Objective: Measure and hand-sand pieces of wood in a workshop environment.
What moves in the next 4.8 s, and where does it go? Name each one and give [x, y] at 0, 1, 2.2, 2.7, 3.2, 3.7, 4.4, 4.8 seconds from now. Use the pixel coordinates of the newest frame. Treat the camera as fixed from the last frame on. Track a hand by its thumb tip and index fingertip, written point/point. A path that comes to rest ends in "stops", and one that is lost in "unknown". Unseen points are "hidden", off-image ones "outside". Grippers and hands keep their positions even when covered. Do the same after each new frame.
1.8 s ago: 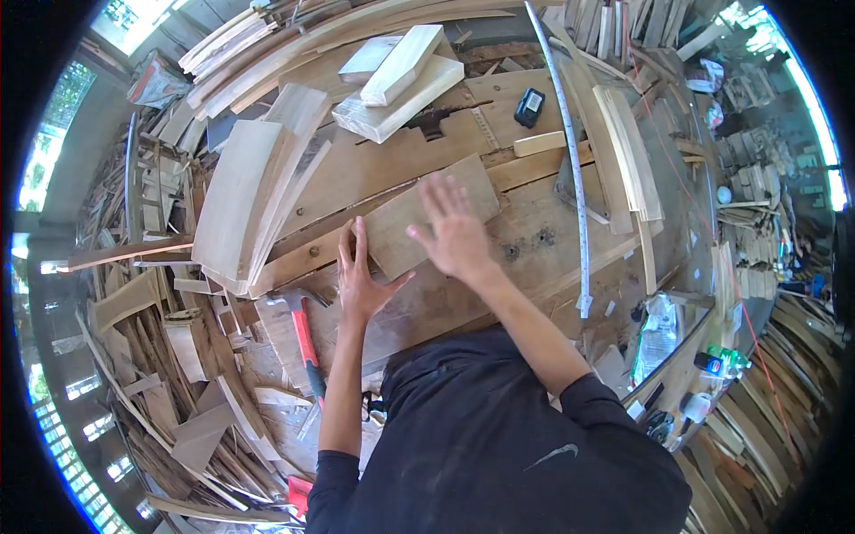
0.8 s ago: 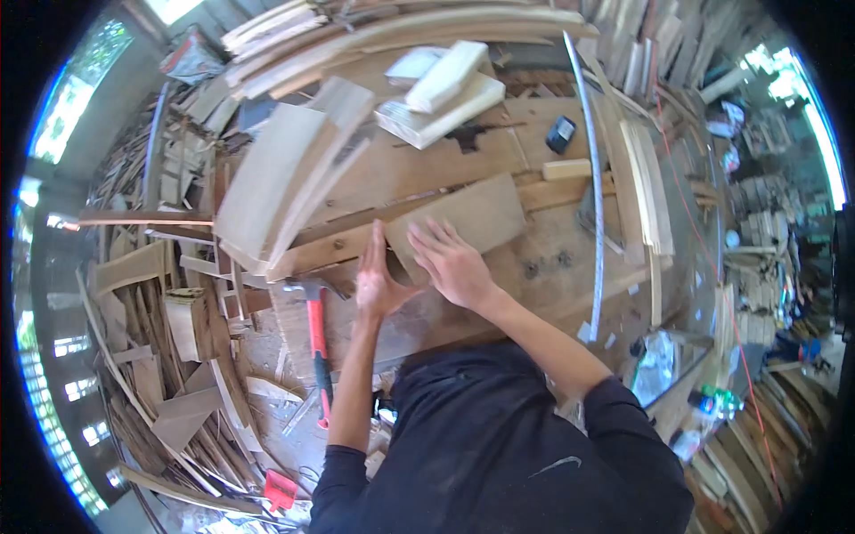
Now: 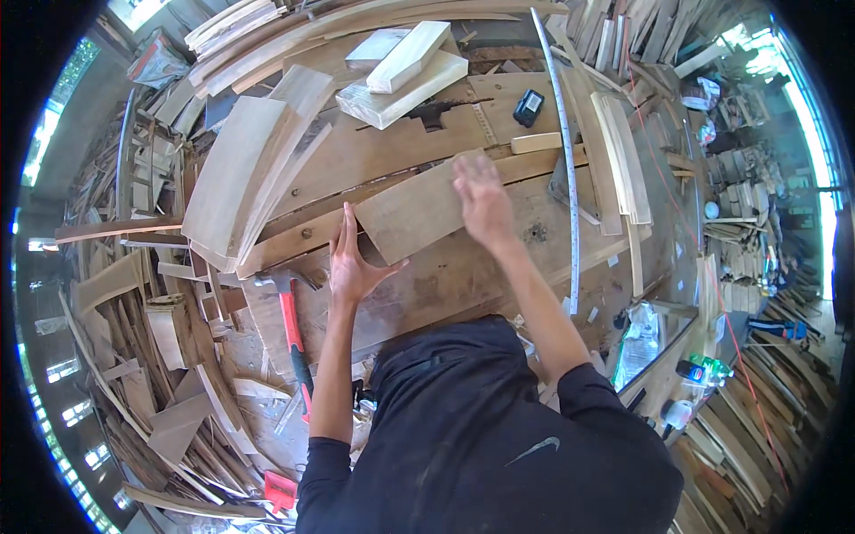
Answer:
round sandpaper disc: [472, 170] [482, 168] [440, 170] [480, 195] [435, 169] [479, 156] [396, 252] [470, 215]
right hand: [448, 191]/[446, 171] [462, 183]/[458, 163] [424, 183]/[425, 167] [460, 211]/[458, 192] [402, 193]/[400, 176] [454, 163]/[452, 155] [404, 273]/[391, 248] [450, 240]/[447, 215]

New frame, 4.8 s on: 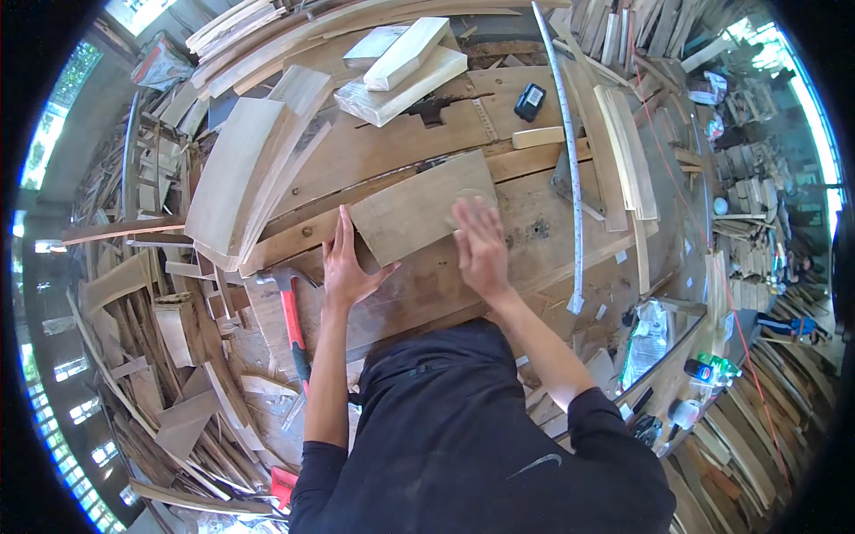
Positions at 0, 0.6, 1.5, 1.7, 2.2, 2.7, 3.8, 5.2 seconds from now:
round sandpaper disc: [472, 211] [436, 187] [478, 204] [446, 214] [486, 189] [436, 185] [463, 216] [529, 186]
right hand: [451, 237]/[448, 211] [419, 206]/[419, 185] [465, 232]/[460, 209] [431, 243]/[426, 218] [462, 215]/[460, 191] [418, 213]/[411, 197] [457, 235]/[450, 211] [499, 188]/[504, 169]

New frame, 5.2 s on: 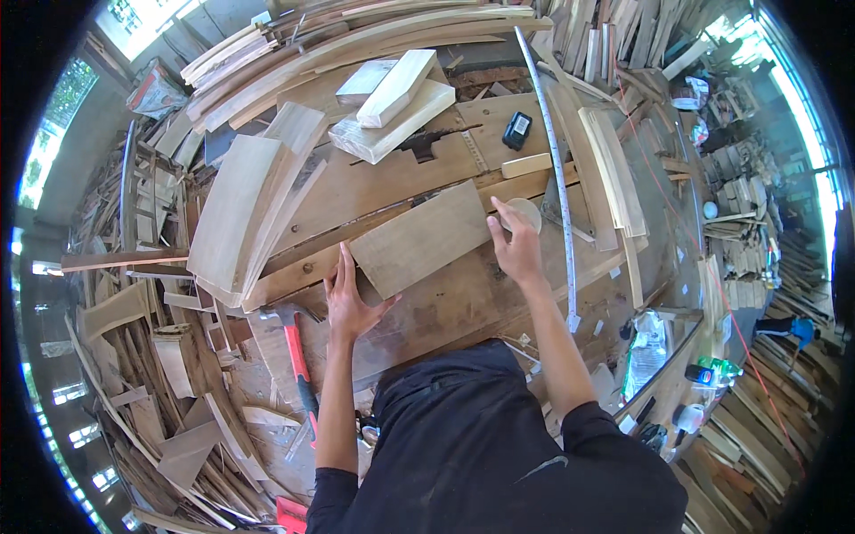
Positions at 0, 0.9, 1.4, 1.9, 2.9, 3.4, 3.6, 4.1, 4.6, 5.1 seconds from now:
long steel ruler: [557, 168] [557, 168] [557, 168] [551, 148] [583, 155] [568, 189] [555, 194] [540, 201] [536, 200] [571, 199]
left hand: [398, 298]/[339, 241] [329, 272]/[317, 248] [356, 299]/[329, 272] [363, 300]/[287, 291] [466, 319]/[464, 311] [324, 286]/[327, 289] [322, 277]/[326, 278] [325, 272]/[327, 275] [325, 273]/[325, 281] [327, 272]/[327, 285]
right hand: [492, 219]/[496, 199] [479, 223]/[477, 207] [489, 244]/[488, 222] [554, 237]/[568, 224] [548, 205]/[540, 189] [515, 199]/[510, 194] [516, 197]/[511, 195] [513, 197]/[508, 204] [513, 199]/[509, 204] [511, 205]/[512, 203]

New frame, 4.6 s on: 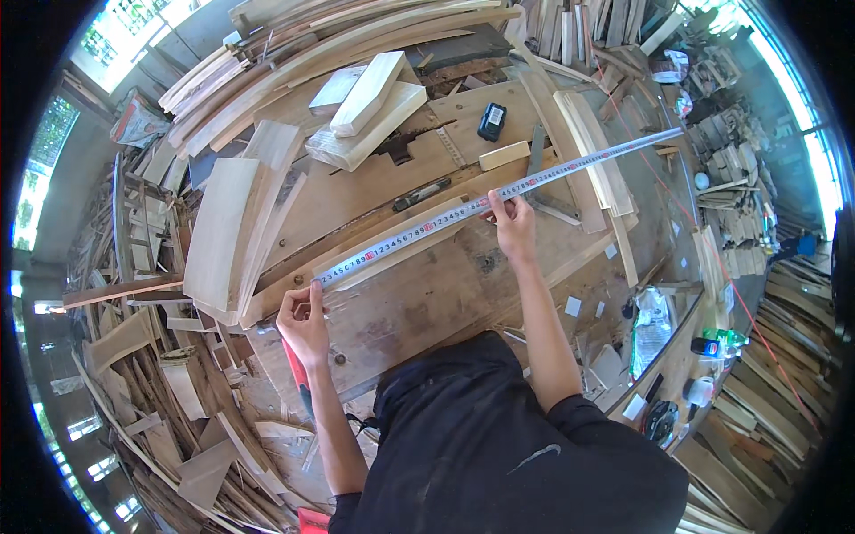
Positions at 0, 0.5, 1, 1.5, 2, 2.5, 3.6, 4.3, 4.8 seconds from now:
long steel ruler: [514, 190] [549, 184] [544, 173] [535, 162] [527, 198] [541, 197] [552, 185] [533, 164] [530, 203]
left hand: [315, 284]/[316, 292] [316, 283]/[318, 296] [316, 281]/[319, 295] [317, 286]/[320, 300] [307, 268]/[311, 282] [307, 264]/[311, 279] [303, 282]/[309, 294] [306, 291]/[312, 303] [299, 267]/[304, 278]
right hand: [492, 191]/[489, 196] [489, 197]/[492, 195] [475, 196]/[482, 190] [468, 186]/[472, 182] [483, 203]/[488, 196] [477, 208]/[480, 202] [473, 203]/[473, 199] [462, 193]/[465, 187] [477, 214]/[478, 207]

